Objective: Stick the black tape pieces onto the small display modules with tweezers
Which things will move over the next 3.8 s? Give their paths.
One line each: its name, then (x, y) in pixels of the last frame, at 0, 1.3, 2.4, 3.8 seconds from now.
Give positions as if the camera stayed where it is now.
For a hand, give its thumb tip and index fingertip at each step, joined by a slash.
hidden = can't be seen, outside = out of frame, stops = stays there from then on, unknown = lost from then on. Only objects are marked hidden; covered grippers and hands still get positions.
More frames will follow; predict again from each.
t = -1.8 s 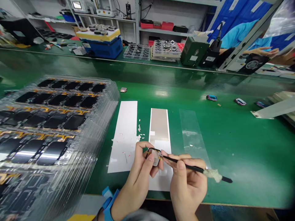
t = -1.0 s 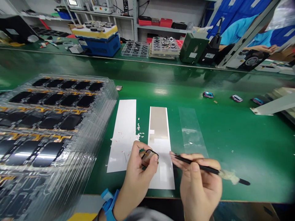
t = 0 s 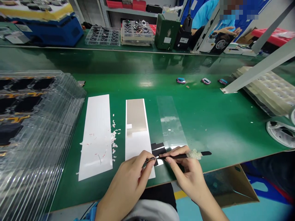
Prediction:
black tweezers with wrapped grip: (184, 156) (180, 175) (178, 171) (196, 154)
small display module: (151, 161) (144, 158) (145, 153) (141, 152)
left hand: (152, 160)/(154, 165) (142, 156)/(153, 146) (141, 154)/(147, 133) (136, 155)/(140, 133)
right hand: (168, 159)/(166, 155) (163, 164)/(168, 171) (159, 159)/(166, 164) (176, 146)/(168, 145)

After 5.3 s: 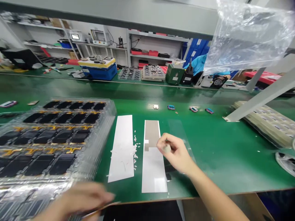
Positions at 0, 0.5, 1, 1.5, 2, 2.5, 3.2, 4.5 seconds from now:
black tweezers with wrapped grip: hidden (155, 172) (151, 174) (149, 171) (147, 174) (146, 151) (150, 147) (171, 134)
small display module: hidden (138, 163) (138, 163) (134, 160) (134, 163) (138, 170) (133, 161) (143, 166)
right hand: (157, 144)/(160, 149) (147, 159)/(144, 159) (148, 158)/(143, 158) (146, 155)/(143, 156) (144, 159)/(140, 157) (142, 154)/(142, 154) (135, 156)/(139, 164) (163, 135)/(157, 143)

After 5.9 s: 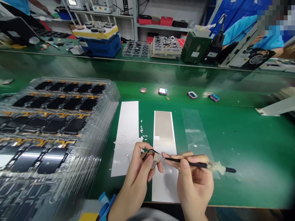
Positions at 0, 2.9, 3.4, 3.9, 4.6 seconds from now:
black tweezers with wrapped grip: (201, 165) (219, 132) (217, 139) (214, 147) (161, 169)
small display module: hidden hidden outside (142, 169) (143, 154)
right hand: (182, 159)/(186, 162) (199, 132)/(200, 129) unknown

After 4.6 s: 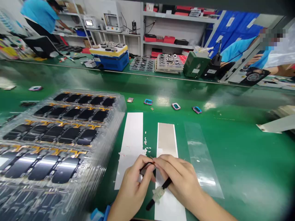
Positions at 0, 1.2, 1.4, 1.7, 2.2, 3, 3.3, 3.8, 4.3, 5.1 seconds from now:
black tweezers with wrapped grip: (165, 185) (171, 161) (170, 161) (169, 166) (170, 166) (205, 155) (202, 158) (203, 157) (212, 160) outside
small display module: (147, 167) (146, 168) (146, 168) (147, 169) (147, 169) (169, 181) (175, 181) (177, 182) (176, 176) (158, 166)
white backing sheet with gray patches: (167, 153) (167, 153) (167, 153) (167, 153) (167, 153) (167, 153) (167, 158) (166, 159) (168, 159) (164, 163)
small gray square patch: hidden hidden hidden hidden hidden hidden hidden hidden (180, 159) (174, 180)
left hand: (152, 165)/(155, 169) (149, 164)/(149, 169) (149, 164)/(149, 169) (147, 166)/(149, 170) (149, 166)/(150, 170) (169, 182)/(173, 183) (171, 180)/(176, 183) (168, 180)/(176, 181) (172, 176)/(180, 174) (164, 171)/(161, 164)
right hand: (164, 165)/(153, 160) (151, 163)/(152, 171) (151, 163)/(153, 172) (151, 165)/(152, 170) (152, 165)/(152, 171) (192, 153)/(189, 156) (188, 156)/(187, 157) (188, 154)/(187, 156) (199, 156)/(200, 158) (192, 217)/(180, 205)

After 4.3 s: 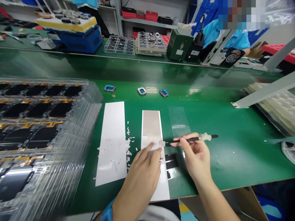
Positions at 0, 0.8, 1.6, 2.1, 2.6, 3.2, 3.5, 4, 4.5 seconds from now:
black tweezers with wrapped grip: (191, 139) (187, 209) (193, 205) (163, 189) outside (158, 138) (187, 149) (183, 170) (181, 167)
small display module: (160, 160) (141, 154) (140, 152) (143, 159) (121, 148) (114, 155) (124, 162) (139, 170) (140, 164)
white backing sheet with gray patches: (153, 145) (149, 149) (149, 149) (149, 149) (149, 149) (147, 152) stops
small gray square patch: (162, 144) (154, 165) (147, 161) (147, 175) (147, 195) (150, 161) (151, 150) stops
left hand: (156, 161)/(164, 157) (147, 157)/(144, 152) (144, 155)/(143, 152) (145, 160)/(146, 155) (128, 153)/(126, 150) (123, 155)/(115, 149) (131, 162)/(127, 154) (135, 178)/(145, 169) (141, 162)/(145, 160)
right hand: (180, 138)/(181, 139) (172, 193)/(160, 186) (172, 194)/(168, 196) (159, 170)/(152, 173) (159, 193)/(150, 196) (154, 148)/(156, 143) (181, 147)/(165, 158) (167, 170)/(169, 172) (178, 166)/(178, 168)

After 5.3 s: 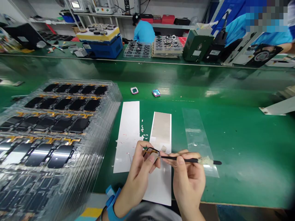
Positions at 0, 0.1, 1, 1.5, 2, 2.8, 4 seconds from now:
black tweezers with wrapped grip: (191, 160) (192, 160) (191, 160) (190, 159) (190, 160) (193, 171) (212, 174)
small display module: (152, 155) (153, 155) (153, 155) (153, 154) (153, 154) (149, 155) (177, 175)
left hand: (154, 150)/(153, 152) (154, 148)/(153, 151) (152, 147)/(153, 153) (151, 148)/(153, 152) (151, 148)/(153, 154) (158, 147)/(151, 152) (178, 177)/(182, 180)
right hand: (179, 156)/(180, 159) (180, 155)/(181, 158) (179, 156)/(181, 158) (179, 156)/(180, 157) (178, 156)/(180, 157) (176, 162)/(179, 165) (195, 176)/(197, 175)

